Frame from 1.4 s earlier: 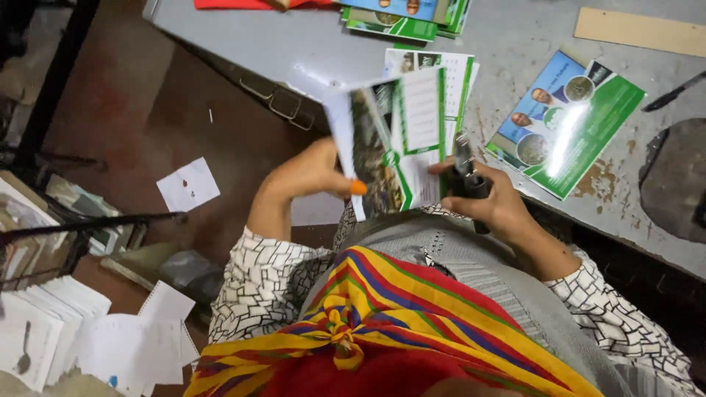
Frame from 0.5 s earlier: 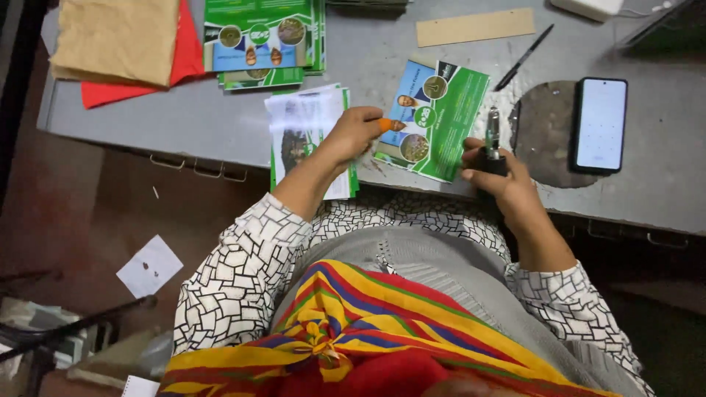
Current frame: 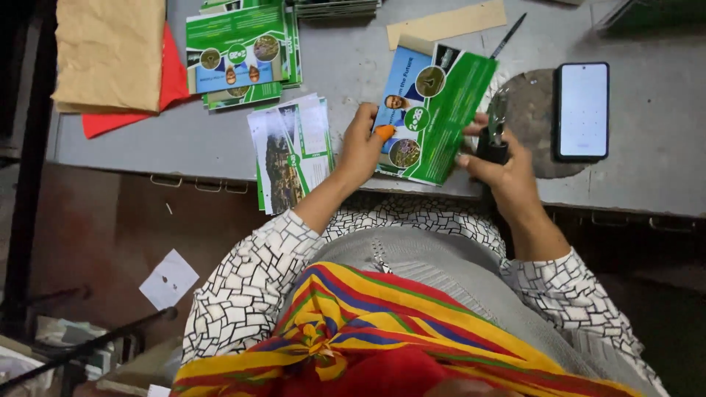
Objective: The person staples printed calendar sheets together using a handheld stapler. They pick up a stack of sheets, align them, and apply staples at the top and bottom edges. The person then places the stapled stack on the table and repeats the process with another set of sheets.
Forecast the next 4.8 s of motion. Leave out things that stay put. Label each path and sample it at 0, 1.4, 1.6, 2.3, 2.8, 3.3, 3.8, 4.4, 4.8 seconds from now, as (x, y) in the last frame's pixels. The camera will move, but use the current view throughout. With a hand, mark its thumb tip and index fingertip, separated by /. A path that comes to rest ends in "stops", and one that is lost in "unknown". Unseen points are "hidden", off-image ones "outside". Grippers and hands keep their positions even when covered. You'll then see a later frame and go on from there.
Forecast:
black-handled metal stapler: (495, 132) (476, 154) (476, 154) (394, 151) (273, 251) (247, 261) stops
green and blue calendar sheet set: (432, 112) (453, 123) (450, 127) (218, 161) (139, 249) (141, 246) (129, 256) (123, 261) (129, 257)
left hand: (391, 126)/(390, 122) (424, 133)/(416, 106) (411, 142)/(397, 129) (227, 194)/(225, 184) (186, 255)/(193, 287) (183, 257)/(199, 277) (174, 259)/(189, 276) (167, 260)/(184, 272) (171, 257)/(186, 264)
right hand: (458, 158)/(470, 128) (440, 170)/(449, 156) (439, 169)/(450, 155) (366, 169)/(358, 143) (279, 275)/(282, 257) (250, 283)/(254, 272) stops

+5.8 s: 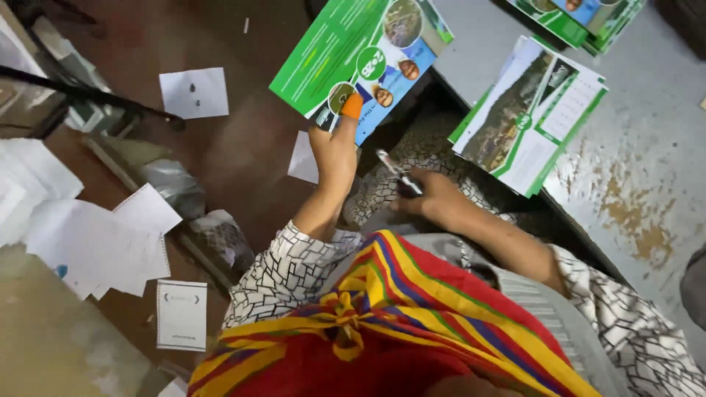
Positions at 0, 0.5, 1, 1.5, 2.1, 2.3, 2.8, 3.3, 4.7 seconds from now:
black-handled metal stapler: (402, 176) (526, 122) (522, 131) (500, 127) (419, 169) (418, 165) (415, 164) (446, 128) (410, 140)
green and blue calendar sheet set: (362, 61) (403, 95) (398, 87) (363, 88) (326, 87) (324, 87) (328, 91) (279, 75) (288, 73)
left hand: (348, 108)/(338, 98) (372, 127)/(371, 109) (418, 183)/(414, 133) (401, 142)/(393, 113) (382, 141)/(373, 118) (382, 144)/(376, 127) (386, 140)/(376, 120) (346, 109)/(329, 85) (348, 123)/(336, 103)
right hand: (395, 201)/(401, 189) (478, 160)/(469, 118) (482, 166)/(465, 118) (440, 158)/(450, 126) (405, 192)/(411, 179) (402, 185)/(410, 176) (400, 184)/(412, 181) (451, 108)/(407, 114) (385, 167)/(384, 151)

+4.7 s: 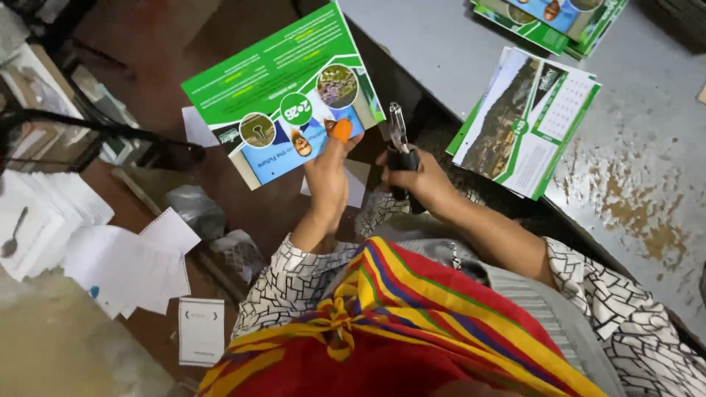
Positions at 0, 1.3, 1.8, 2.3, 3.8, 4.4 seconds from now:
black-handled metal stapler: (402, 152) (391, 160) (391, 160) (390, 160) (667, 204) outside
green and blue calendar sheet set: (287, 97) (298, 102) (301, 102) (300, 103) (376, 92) (547, 139)
left hand: (344, 139)/(332, 121) (363, 133)/(348, 114) (356, 143)/(323, 117) (362, 135)/(346, 114) (385, 162)/(377, 144) (478, 146)/(462, 117)
right hand: (379, 179)/(378, 164) (373, 182)/(395, 156) (372, 179)/(400, 149) (370, 174)/(384, 173) (635, 209)/(672, 203) (593, 205)/(619, 184)

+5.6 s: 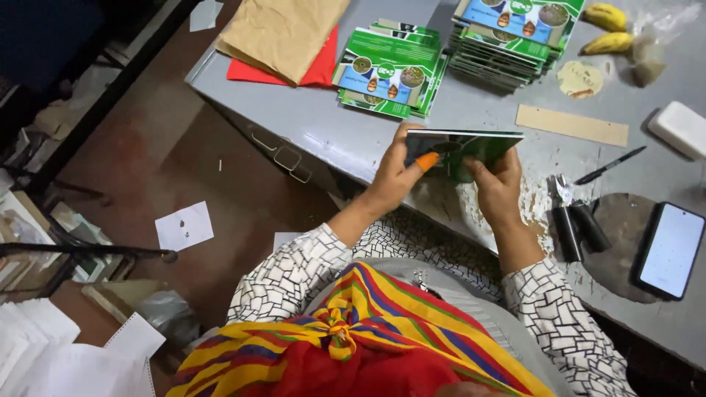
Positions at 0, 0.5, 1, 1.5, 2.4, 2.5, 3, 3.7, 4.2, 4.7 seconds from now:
green and blue calendar sheet set: (463, 152) (461, 149) (435, 123) (517, 31) (531, 7) (529, 10) outside (518, 1) (510, 14) (510, 14)
green and blue calendar sheet set: (388, 66) (388, 66) (388, 66) (388, 66) (388, 66) (388, 66) (388, 66) (388, 66) (388, 66) (371, 63)
left hand: (436, 156)/(433, 139) (427, 155)/(426, 147) (413, 129)/(405, 120) (387, 139)/(382, 120) (323, 177)/(320, 162) (315, 181)/(315, 170) (303, 177)/(303, 168) (309, 187)/(304, 168) (347, 153)/(346, 138) (382, 127)/(371, 99)
right hand: (464, 163)/(481, 142) (459, 164)/(473, 149) (463, 163)/(468, 151) (529, 82)/(537, 75) (543, 48)/(553, 45) (542, 50)/(552, 49) (527, 24)/(546, 21) (553, 19)/(566, 26) (456, 65)/(456, 56) (399, 68)/(406, 48)

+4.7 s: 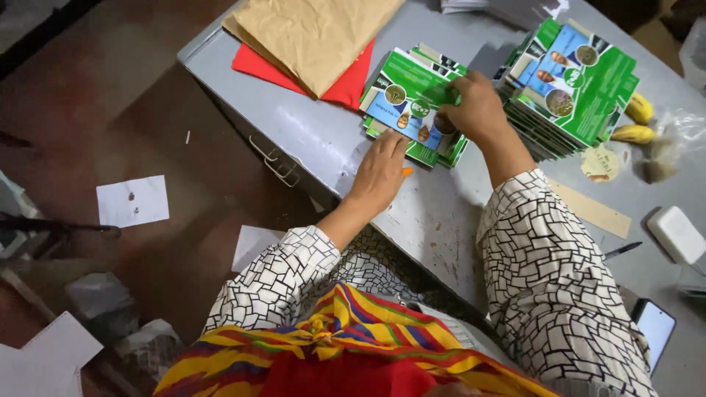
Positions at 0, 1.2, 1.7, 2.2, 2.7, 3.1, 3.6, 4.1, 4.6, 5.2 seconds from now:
green and blue calendar sheet set: (414, 99) (417, 97) (423, 95) (498, 181) (484, 235) (492, 245) (506, 264) (501, 261) (505, 257) (514, 266)
left hand: (409, 170)/(407, 139) (402, 135)/(387, 118) (410, 116)/(396, 115) (419, 180)/(404, 151) (444, 229)/(441, 219) (456, 232)/(456, 196) (497, 261)/(486, 225) (466, 275)/(463, 265) (472, 267)/(462, 252) (480, 270)/(481, 255)
right hand: (439, 109)/(451, 89) (440, 120)/(449, 91) (446, 125)/(461, 90) (524, 205)/(542, 194) (496, 245)/(516, 242) (532, 263)/(563, 245) (530, 286)/(535, 277) (508, 288)/(519, 280) (511, 284)/(525, 273) (515, 288)/(520, 281)

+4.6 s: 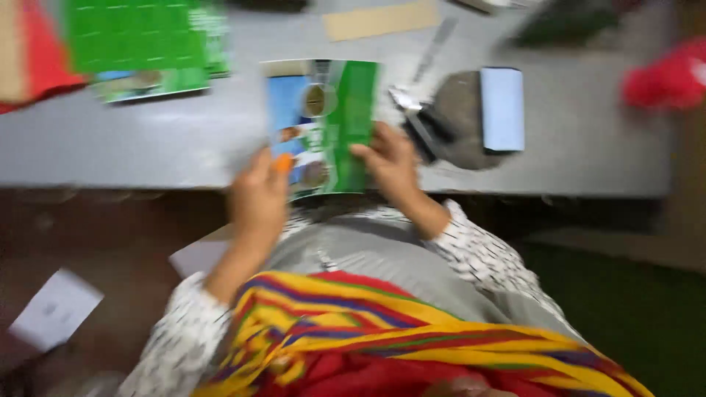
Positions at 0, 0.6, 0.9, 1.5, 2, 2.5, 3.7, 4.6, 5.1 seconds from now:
green and blue calendar sheet set: (320, 127) (333, 129) (330, 134) (335, 129) (338, 126) (343, 126) (336, 129) (359, 125) (368, 141)
calendar page with grey photo: hidden hidden hidden (239, 171) (187, 145) (147, 149) stops
calendar page with hillside photo: hidden hidden hidden hidden hidden hidden (298, 129) (267, 125) (267, 125)
left hand: (287, 161)/(276, 153) (287, 160)/(287, 144) (287, 159)/(290, 147) (282, 157)/(285, 147) (241, 152)/(239, 138) (268, 158)/(270, 142) (289, 159)/(287, 144) (309, 140)/(311, 128) (320, 151)/(319, 148)
right hand: (348, 146)/(355, 126) (363, 145)/(366, 135) (357, 145)/(360, 135) (361, 144)/(361, 135) (370, 142)/(373, 130) (371, 141)/(374, 129) (373, 147)/(375, 134) (373, 132)/(382, 108) (360, 146)/(373, 143)

